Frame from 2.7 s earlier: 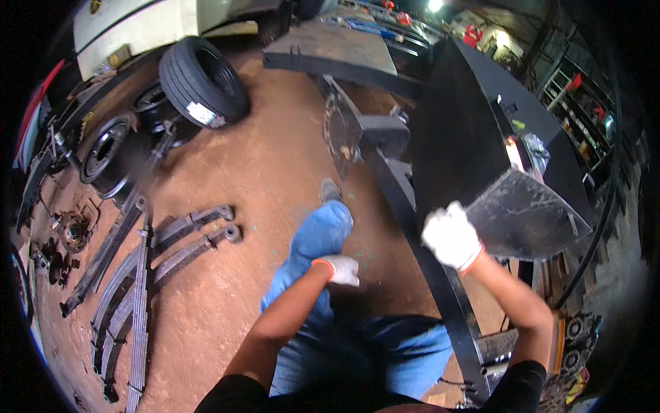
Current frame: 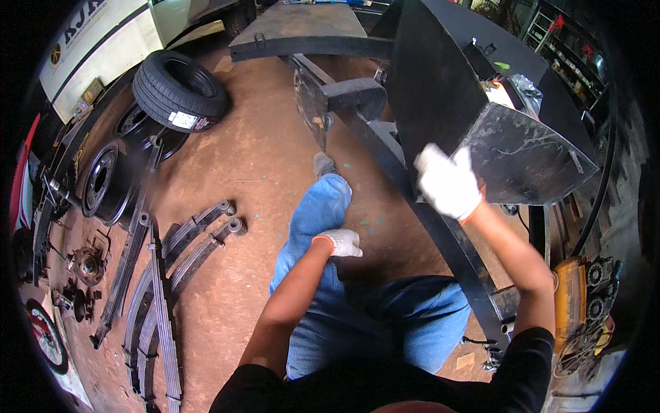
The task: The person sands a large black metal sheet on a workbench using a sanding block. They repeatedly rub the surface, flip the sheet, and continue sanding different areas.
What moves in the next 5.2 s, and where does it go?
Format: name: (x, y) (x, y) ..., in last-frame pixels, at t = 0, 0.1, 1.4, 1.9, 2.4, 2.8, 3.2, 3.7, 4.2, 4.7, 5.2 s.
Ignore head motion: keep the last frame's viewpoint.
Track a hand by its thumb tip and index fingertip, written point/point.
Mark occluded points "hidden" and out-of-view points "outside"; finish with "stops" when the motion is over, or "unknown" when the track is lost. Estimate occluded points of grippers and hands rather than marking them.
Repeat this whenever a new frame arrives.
left hand: (361, 255)/(354, 249) (359, 258)/(352, 252) (358, 256)/(351, 249) (357, 256)/(351, 249) (360, 256)/(352, 249) (360, 256)/(352, 250) (356, 256)/(349, 250) (359, 257)/(352, 251) (360, 254)/(352, 248) (363, 254)/(355, 248) (378, 242)/(375, 232)
right hand: (464, 148)/(440, 142) (415, 212)/(408, 197) (442, 142)/(439, 122) (423, 183)/(420, 166) (421, 198)/(419, 188) (432, 166)/(433, 150) (445, 124)/(450, 110) (452, 119)/(457, 112) (434, 169)/(433, 157) (436, 165)/(438, 155) (421, 182)/(423, 171)

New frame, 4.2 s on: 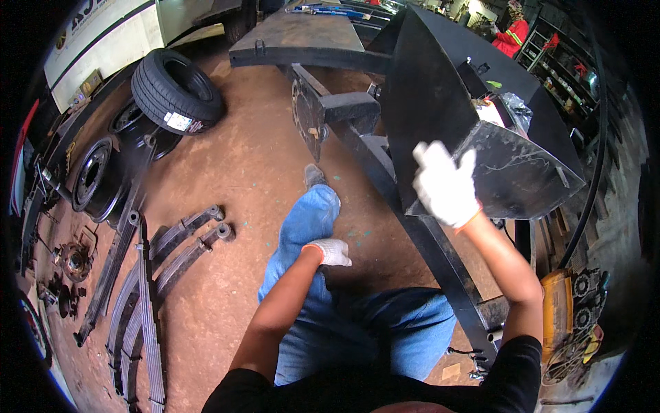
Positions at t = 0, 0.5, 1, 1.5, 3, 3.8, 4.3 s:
gray sandpaper piece: hidden hidden hidden (417, 145) (439, 178) (450, 128) (463, 134)
left hand: (349, 264)/(342, 257) (352, 264)/(344, 258) (368, 252)/(365, 242) (425, 204)/(426, 176) (439, 193)/(427, 183) (447, 135)/(436, 115) (464, 129)/(451, 118)
right hand: (426, 183)/(426, 171) (428, 179)/(430, 170) (412, 195)/(415, 185) (415, 157)/(423, 133) (514, 112)/(515, 113) (511, 113)/(510, 108) (518, 115)/(510, 112)

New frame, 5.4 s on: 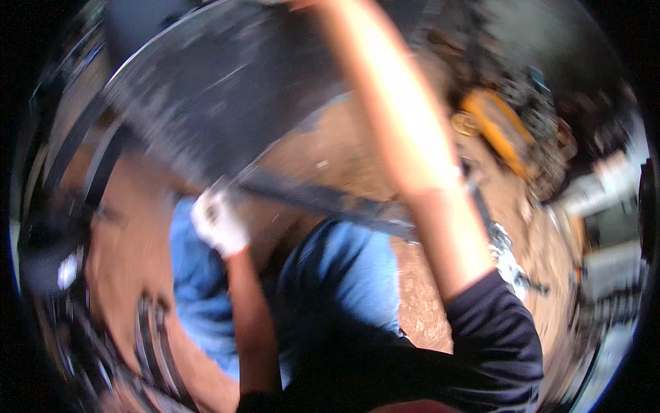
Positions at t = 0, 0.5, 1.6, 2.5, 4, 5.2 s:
gray sandpaper piece: hidden (217, 193) (209, 174) (154, 90) (205, 167) (208, 180)
left hand: (218, 192)/(211, 189) (209, 192)/(203, 188) (201, 172)/(192, 174) (147, 94)/(132, 97) (196, 164)/(184, 162) (206, 171)/(200, 170)
right hand: outside outside outside outside (288, 290)/(281, 257) outside

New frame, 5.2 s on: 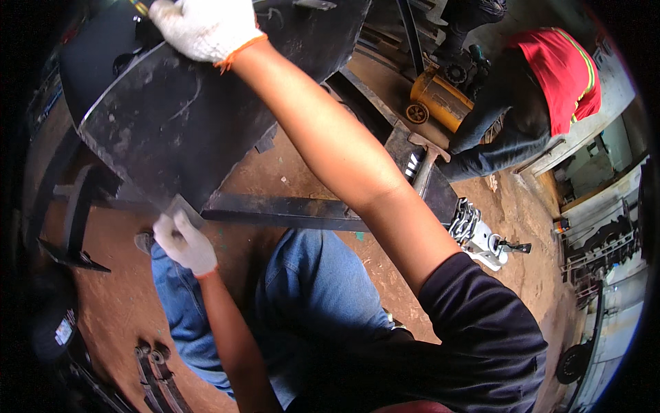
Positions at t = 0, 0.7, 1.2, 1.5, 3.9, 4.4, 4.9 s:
gray sandpaper piece: (184, 211) (130, 145) (109, 138) (184, 204) hidden (173, 182) (170, 179)
left hand: (180, 203)/(175, 203) (133, 160)/(117, 169) (117, 151)/(101, 155) (178, 207)/(170, 210) (188, 215)/(179, 221) (174, 185)/(164, 194) (171, 189)/(163, 194)
right hand: (165, 1)/(189, 9) outside/(194, 9) (176, 4)/(187, 9) outside/(195, 11) unknown

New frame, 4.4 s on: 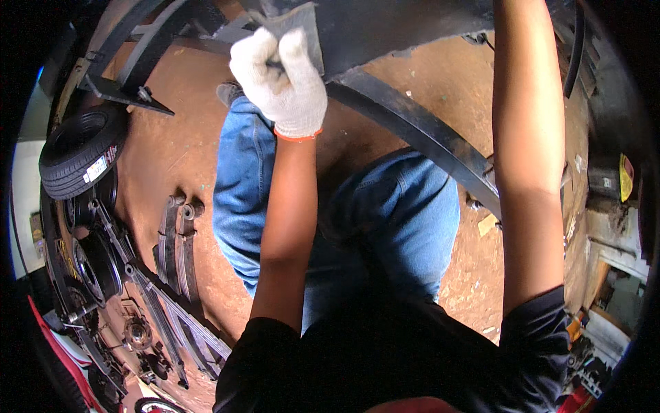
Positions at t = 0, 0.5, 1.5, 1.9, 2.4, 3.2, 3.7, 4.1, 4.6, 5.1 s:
gray sandpaper piece: (296, 31) (291, 27) outside outside outside (301, 65) (310, 74) outside outside outside
left hand: (296, 35)/(276, 41) (288, 39)/(274, 42) outside outside outside (299, 60)/(286, 66) (304, 71)/(293, 77) (283, 5)/(263, 8) outside outside

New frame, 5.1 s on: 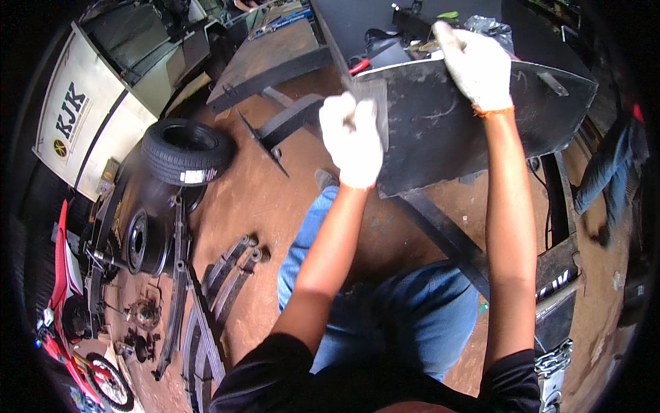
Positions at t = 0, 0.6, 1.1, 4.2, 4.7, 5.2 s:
gray sandpaper piece: (370, 100) (371, 145) (376, 135) (385, 204) (360, 206) (383, 215)
left hand: (363, 105)/(355, 108) (371, 147)/(359, 150) (372, 132)/(363, 144) (382, 200)/(374, 207) (351, 197)/(349, 194) (381, 204)/(369, 200)
right hand: (435, 27)/(447, 43) (434, 23)/(443, 41) (440, 24)/(451, 49) (443, 15)/(461, 37) (462, 90)/(470, 73) (385, 213)/(392, 194)

